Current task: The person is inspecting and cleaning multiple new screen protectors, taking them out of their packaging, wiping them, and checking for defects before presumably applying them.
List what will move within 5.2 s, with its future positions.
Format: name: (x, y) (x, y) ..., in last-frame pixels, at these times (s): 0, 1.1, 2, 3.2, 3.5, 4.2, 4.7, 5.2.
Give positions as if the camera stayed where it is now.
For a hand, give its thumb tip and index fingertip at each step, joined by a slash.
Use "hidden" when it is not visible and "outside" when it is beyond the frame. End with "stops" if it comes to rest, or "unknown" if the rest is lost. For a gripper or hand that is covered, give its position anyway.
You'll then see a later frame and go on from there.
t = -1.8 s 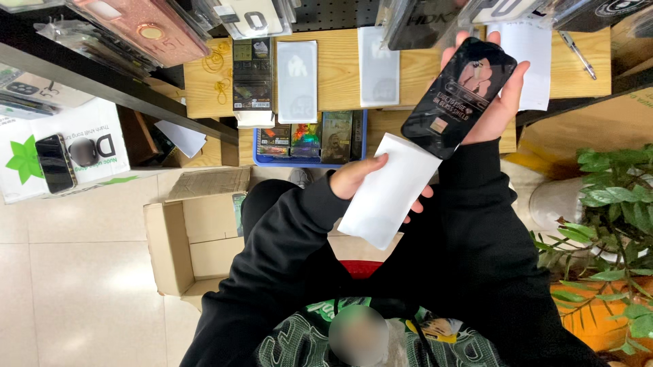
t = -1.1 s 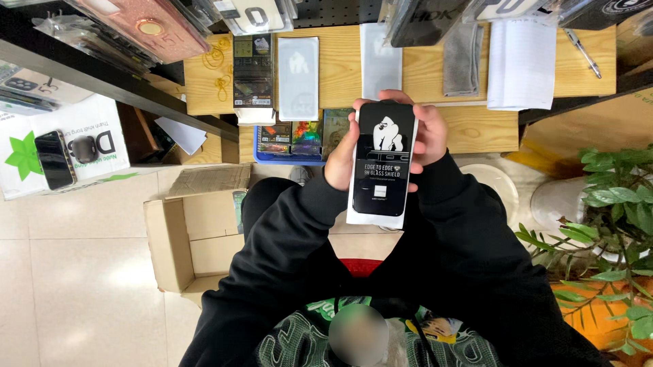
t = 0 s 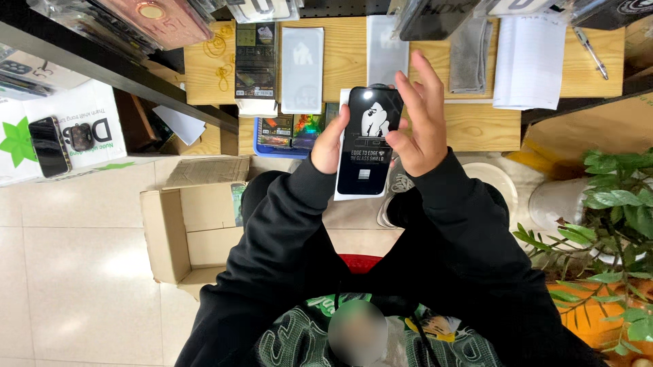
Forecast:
black screen protector with gorilla logo: (368, 141) (320, 108) (328, 112) (364, 145) (365, 145) (367, 150) (363, 142) (363, 145)
white protector sleeve: (359, 153) (310, 123) (325, 131) (352, 144) (351, 144) (357, 149) stops
left hand: (344, 106)/(392, 112) (274, 82)/(336, 73) (295, 83)/(337, 60) (342, 107)/(377, 104) (351, 106)/(392, 108) (360, 112)/(391, 103) (337, 103)/(378, 105) (339, 109)/(374, 107)
right hand: (391, 134)/(398, 78) (330, 208)/(308, 166) (340, 206)/(321, 157) (367, 169)/(348, 122) (382, 155)/(388, 92) (378, 156)/(371, 99) (390, 146)/(396, 84) (385, 163)/(397, 85)

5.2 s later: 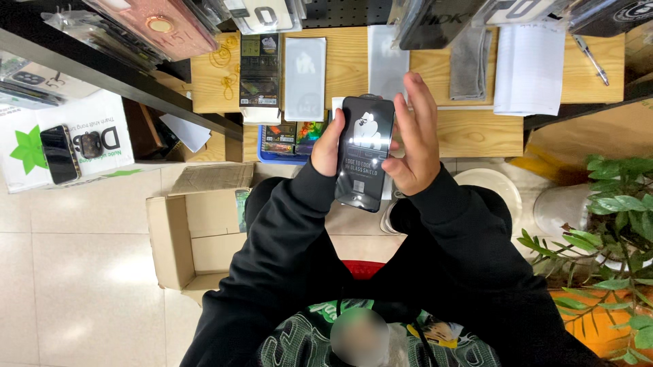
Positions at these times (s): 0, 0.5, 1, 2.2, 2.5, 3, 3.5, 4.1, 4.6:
black screen protector with gorilla logo: (364, 152) (325, 124) (310, 112) (310, 117) (310, 118) (320, 121) (353, 136) (378, 144) (378, 143)
white protector sleeve: (359, 151) (349, 127) (332, 118) (327, 140) (329, 140) (325, 142) (345, 149) (366, 139) (365, 134)
left hand: (341, 117)/(375, 115) (299, 89)/(350, 86) (273, 88)/(316, 68) (265, 96)/(284, 68) (265, 95)/(287, 68) (278, 90)/(290, 68) (334, 106)/(349, 76) (388, 141)/(382, 90) (395, 150)/(361, 81)
right hand: (385, 170)/(396, 94) (366, 211)/(345, 151) (368, 210)/(341, 161) (365, 193)/(348, 147) (361, 199)/(345, 151) (349, 210)/(328, 169) (364, 177)/(342, 137) (394, 149)/(378, 104) (389, 136)/(379, 96)

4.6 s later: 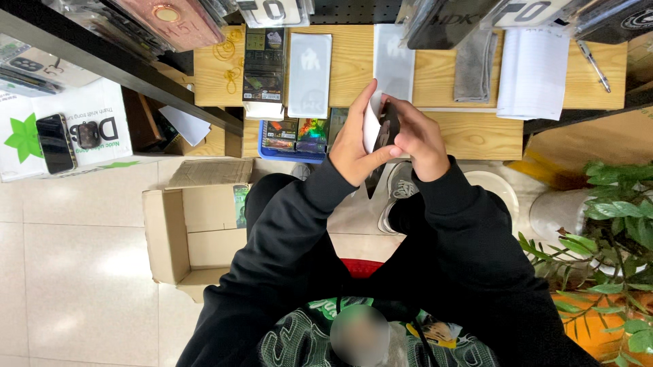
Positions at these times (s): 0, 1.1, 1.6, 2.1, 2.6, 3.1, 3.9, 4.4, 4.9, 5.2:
black screen protector with gorilla logo: (384, 143) (414, 144) (414, 144) (414, 144) (414, 143) (412, 141) (415, 144) (416, 143) (414, 142) (409, 141)
white protector sleeve: (371, 134) (360, 126) stops
left hand: (401, 150)/(369, 79) (374, 121)/(361, 81) (378, 123)/(367, 85) (383, 125)/(370, 86) (387, 125)/(374, 87) stops
right hand: (395, 136)/(385, 95) (457, 112)/(400, 82) (456, 108)/(406, 80) (457, 110)/(409, 82) (456, 108)/(408, 82) (454, 106)/(410, 84) (459, 111)/(412, 81) (459, 107)/(410, 79) (458, 107)/(410, 80) (451, 104)/(406, 79)

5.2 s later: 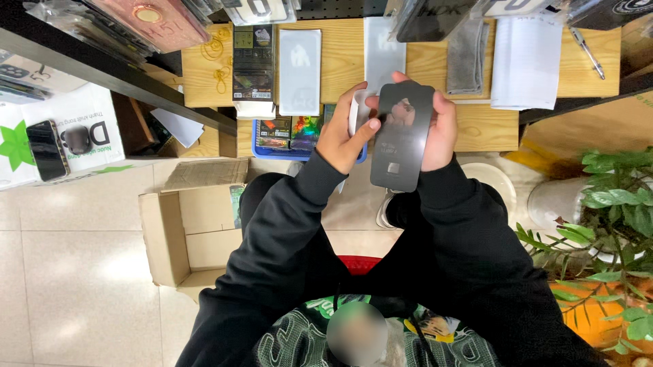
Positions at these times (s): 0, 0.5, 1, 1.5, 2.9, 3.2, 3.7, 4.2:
black screen protector with gorilla logo: (401, 137) (373, 115) (347, 126) (345, 140) (321, 112) (336, 122) (356, 138) (346, 125)
white protector sleeve: (355, 122) (363, 123) (361, 159) (355, 166) (316, 126) (326, 130) (347, 141) (332, 134)
left hand: (379, 119)/(365, 82) (378, 126)/(373, 91) (321, 100)/(361, 81) (312, 116)/(348, 74) (281, 93)/(328, 56) (302, 105)/(339, 78) (335, 119)/(355, 112) (318, 100)/(361, 93)
right hand: (441, 98)/(396, 73) (382, 112)/(398, 75) (412, 103)/(407, 71) (380, 117)/(380, 146) (343, 186)/(332, 146) (344, 198)/(320, 156) (381, 151)/(393, 92) (342, 197)/(316, 154)

